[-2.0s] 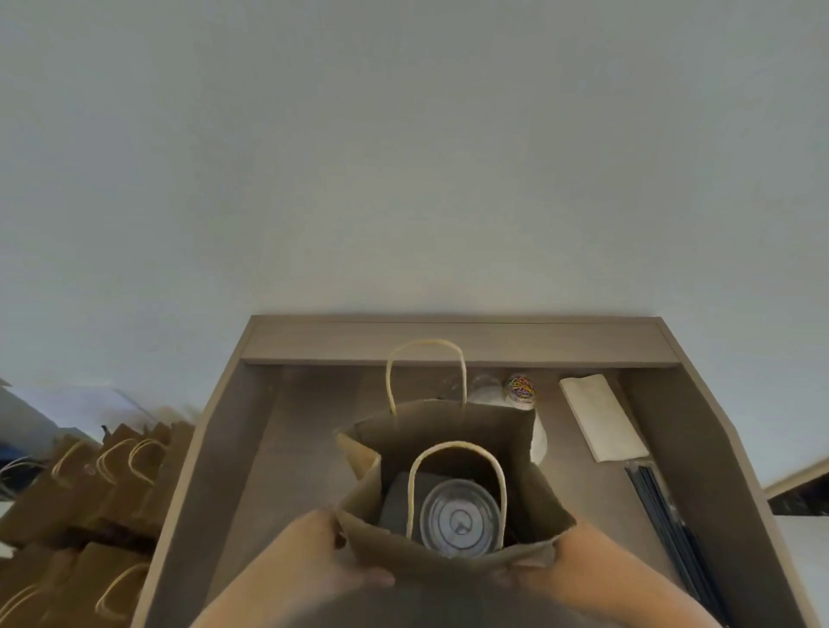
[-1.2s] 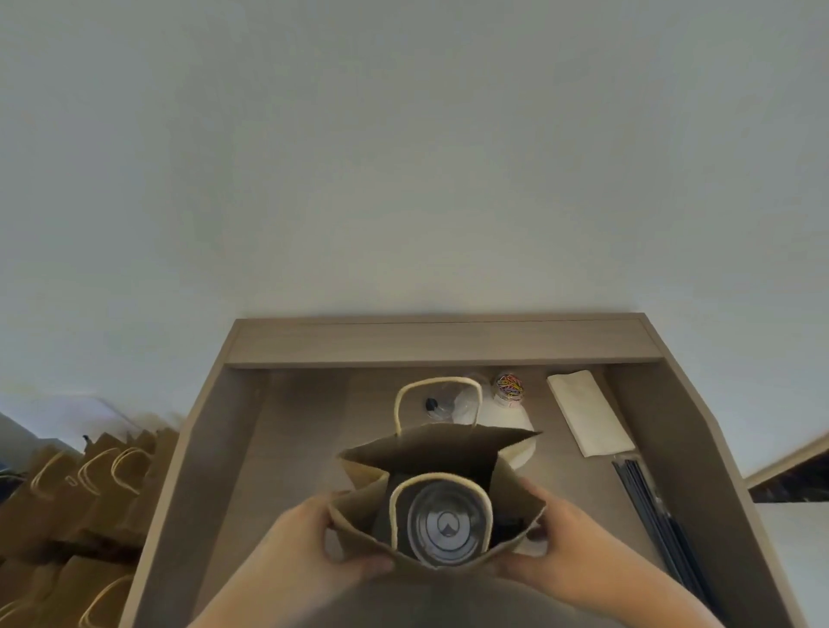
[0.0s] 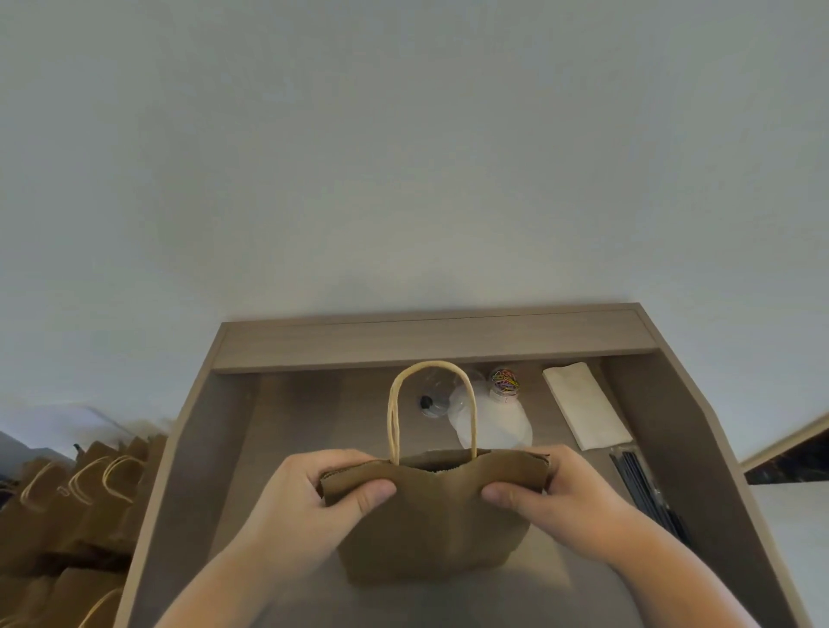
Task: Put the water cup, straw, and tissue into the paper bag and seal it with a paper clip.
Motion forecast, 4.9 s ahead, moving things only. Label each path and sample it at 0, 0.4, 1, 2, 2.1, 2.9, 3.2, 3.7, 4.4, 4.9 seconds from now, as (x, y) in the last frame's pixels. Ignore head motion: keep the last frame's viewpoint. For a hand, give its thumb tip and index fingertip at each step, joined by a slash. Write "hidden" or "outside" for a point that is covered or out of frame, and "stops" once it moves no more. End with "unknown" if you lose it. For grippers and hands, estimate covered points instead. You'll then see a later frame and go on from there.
brown paper bag: (434, 508) (462, 509) (471, 502) (469, 509) (468, 510) (461, 548) (461, 548) (461, 548) (465, 537) (466, 548)
yellow paper clip: hidden hidden hidden hidden (503, 379) (447, 413) (438, 434) (441, 430) (480, 427) hidden
left hand: (393, 482)/(394, 478) (407, 486)/(422, 474) (408, 508)/(423, 481) (403, 507)/(419, 482) (399, 507)/(419, 478) (441, 424)/(443, 430) (437, 445)/(434, 465) (429, 426)/(444, 445) outside/(427, 425) (473, 514)/(468, 488)
right hand: (482, 488)/(473, 476) (512, 484)/(498, 483) (510, 380)/(516, 393) (515, 390)/(515, 396) (516, 391)/(514, 394) (452, 433)/(450, 430) (443, 432)/(426, 403) (447, 426)/(437, 424) (483, 422)/(489, 432) (457, 486)/(477, 490)

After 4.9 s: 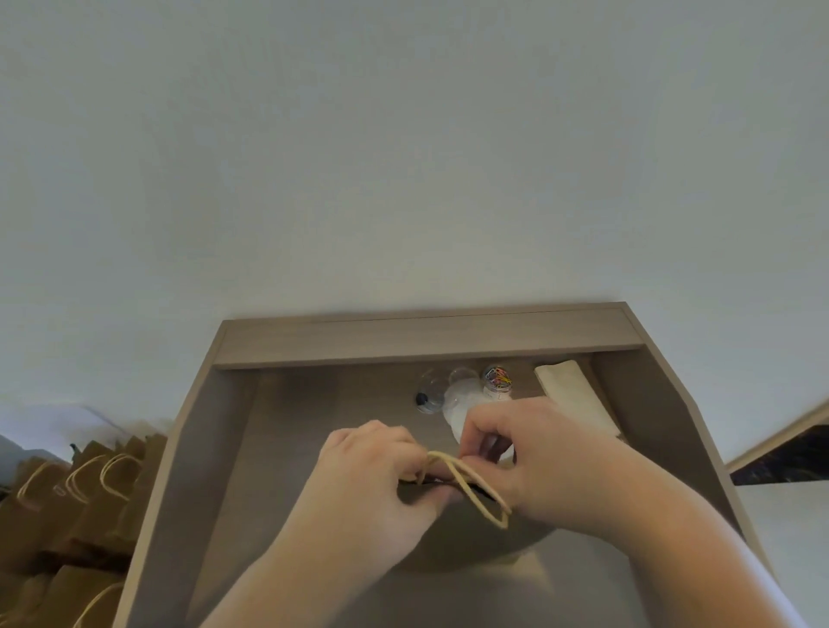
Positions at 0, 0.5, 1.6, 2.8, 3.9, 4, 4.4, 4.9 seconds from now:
brown paper bag: (460, 524) (451, 526) (450, 524) (483, 580) hidden hidden hidden outside
left hand: (466, 489)/(462, 468) (460, 484)/(454, 480) (454, 486)/(455, 475) (436, 516)/(439, 507) unknown
right hand: (452, 466)/(470, 470) (445, 481)/(457, 481) (444, 471)/(453, 464) (536, 533)/(492, 480) unknown

